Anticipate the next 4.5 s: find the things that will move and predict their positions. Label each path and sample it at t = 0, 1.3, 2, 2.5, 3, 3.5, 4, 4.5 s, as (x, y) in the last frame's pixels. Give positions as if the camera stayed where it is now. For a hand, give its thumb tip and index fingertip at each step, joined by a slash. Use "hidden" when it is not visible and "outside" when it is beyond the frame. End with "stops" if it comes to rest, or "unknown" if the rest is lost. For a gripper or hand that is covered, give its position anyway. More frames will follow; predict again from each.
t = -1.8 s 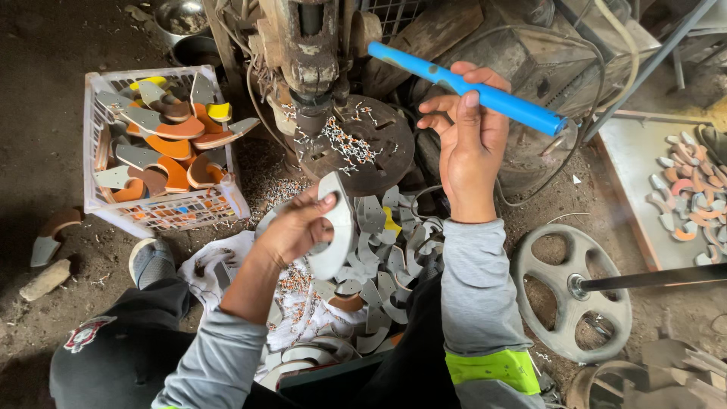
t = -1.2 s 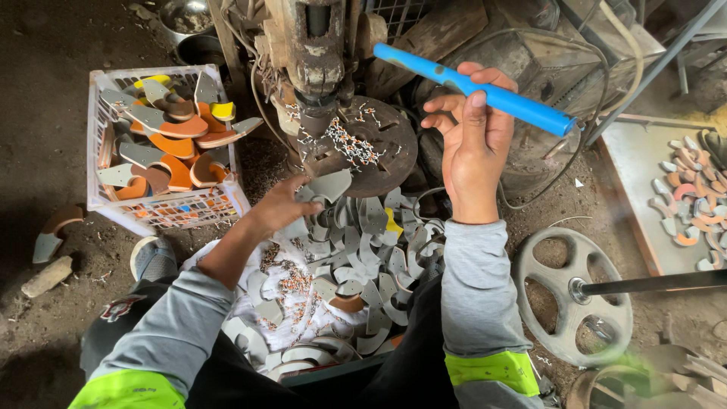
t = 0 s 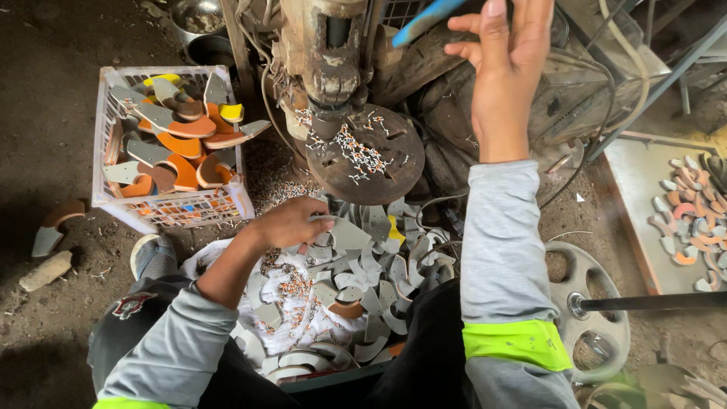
blue drill press lever handle: (437, 11) (397, 11) (397, 11) (424, 32) (457, 58) (498, 90) (489, 98) (489, 101)
gray curved flat piece: (335, 231) (284, 251) (310, 203) (321, 208) (307, 185) (300, 177) stops
left hand: (331, 223)/(321, 230) (282, 245)/(274, 248) (301, 187)/(296, 206) (319, 196)/(308, 216) (303, 180)/(307, 185) (296, 174)/(299, 185) stops
right hand: (492, 10)/outside (367, 157)/(360, 140) (361, 171)/(361, 170) unknown

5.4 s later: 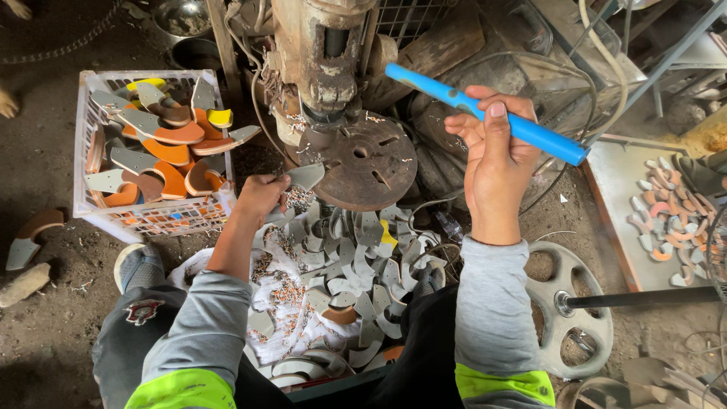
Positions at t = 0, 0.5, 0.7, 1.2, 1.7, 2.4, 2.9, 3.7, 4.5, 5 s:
blue drill press lever handle: (485, 114) (408, 153) (419, 153) (506, 51) (493, 102) (488, 108) (486, 110) (439, 153) (492, 43) (498, 87)
left hand: (289, 178)/(290, 191) (290, 179)/(288, 198) (288, 178)/(287, 196) (301, 181)/(302, 189) (302, 180)/(300, 190) (303, 180)/(302, 189) (302, 180)/(302, 189) (302, 178)/(301, 188) (295, 178)/(297, 185) (297, 175)/(300, 180)
right hand: (497, 108)/(488, 108) (435, 186)/(426, 185) (450, 177)/(439, 177) (512, 47)/(499, 36) (507, 102)/(495, 98) (503, 110)/(492, 106) (502, 112)/(491, 107) (465, 171)/(454, 173) (505, 39)/(495, 28) (500, 90)/(491, 80)

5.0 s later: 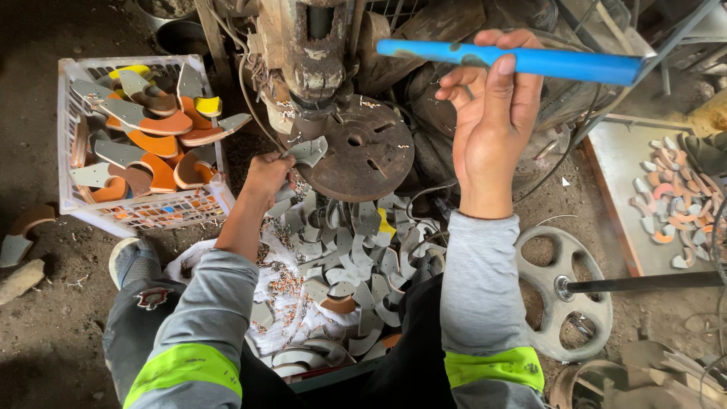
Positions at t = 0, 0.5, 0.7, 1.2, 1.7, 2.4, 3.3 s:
blue drill press lever handle: (507, 59) (494, 89) (460, 125) (437, 136) (514, 32) (481, 31) hidden
left hand: (294, 159)/(298, 164) (294, 160)/(297, 167) (295, 159)/(298, 167) (294, 157)/(298, 164) (309, 265)/(308, 264) (347, 260)/(345, 259) (292, 267)/(288, 268)
right hand: (508, 63)/(499, 53) (500, 93)/(496, 82) (484, 130)/(474, 130) (466, 153)/(457, 154) (504, 33)/(495, 21) (502, 50)/(515, 19) (494, 74)/(518, 37)

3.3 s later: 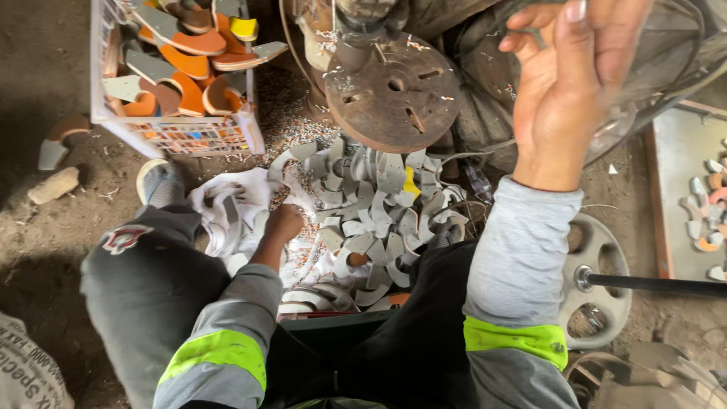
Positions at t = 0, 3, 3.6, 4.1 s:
gray curved flat piece: hidden hidden (366, 200) (316, 117)
left hand: (301, 214)/(297, 215) (336, 232)/(332, 220) (370, 195)/(374, 179) (320, 116)/(318, 126)
right hand: (574, 11)/outside (539, 48)/(536, 58) (565, 15)/outside (579, 8)/outside

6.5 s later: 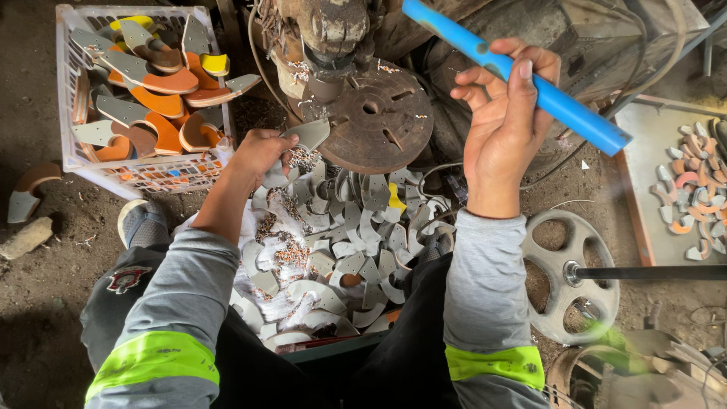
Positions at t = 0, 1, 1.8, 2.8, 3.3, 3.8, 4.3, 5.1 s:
blue drill press lever handle: (515, 76) (438, 104) outside (556, 46) (542, 61) (441, 112) (521, 55) (557, 41)
gray curved flat piece: (298, 137) (299, 135) (313, 137) (317, 133) (317, 133) (320, 133) (317, 126) (313, 122)
left hand: (298, 139)/(289, 155) (298, 137)/(294, 151) (307, 140)/(304, 152) (309, 134)/(307, 145) (309, 135)/(310, 141) (313, 132)/(314, 137) (307, 130)/(309, 136) (304, 126)/(304, 141)
right hand: (525, 69)/(515, 70) (467, 133)/(453, 125) outside (552, 40)/(537, 36) (542, 55)/(527, 54) (466, 139)/(455, 138) (518, 64)/(514, 51) (543, 41)/(529, 32)

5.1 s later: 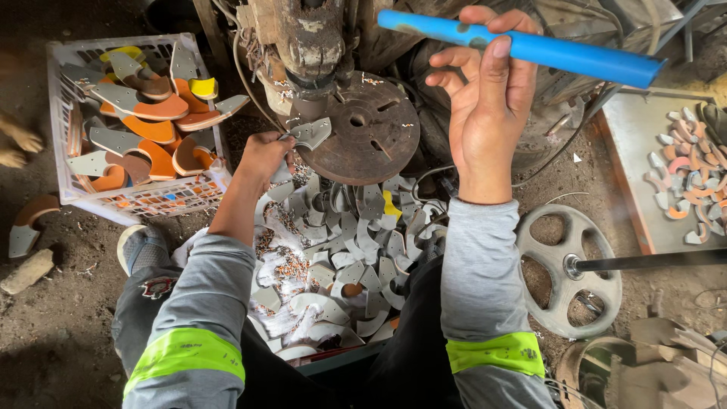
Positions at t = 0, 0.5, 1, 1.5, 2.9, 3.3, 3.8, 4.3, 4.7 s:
blue drill press lever handle: (517, 45) (505, 62) (406, 112) (519, 60) (546, 76) (538, 73) (542, 67) (487, 59) (498, 55)
gray curved flat piece: (300, 136) (298, 137) (303, 131) (316, 202) hidden hidden hidden hidden hidden
gray curved flat piece: hidden hidden hidden hidden hidden hidden (216, 268) (302, 208) (285, 160)
left hand: (292, 141)/(293, 155) (291, 139)/(293, 148) (295, 140)/(296, 146) (305, 198)/(305, 197) (306, 307)/(304, 277) (314, 302)/(324, 288) (246, 274)/(225, 275) (292, 213)/(296, 214) (284, 162)/(288, 170)
right hand: (504, 47)/(491, 39) (497, 67)/(485, 60) (433, 138)/(426, 133) (497, 55)/(501, 37) (490, 69)/(483, 68) (488, 69)/(479, 69) (493, 66)/(492, 56) (469, 64)/(474, 46) (476, 55)/(479, 41)

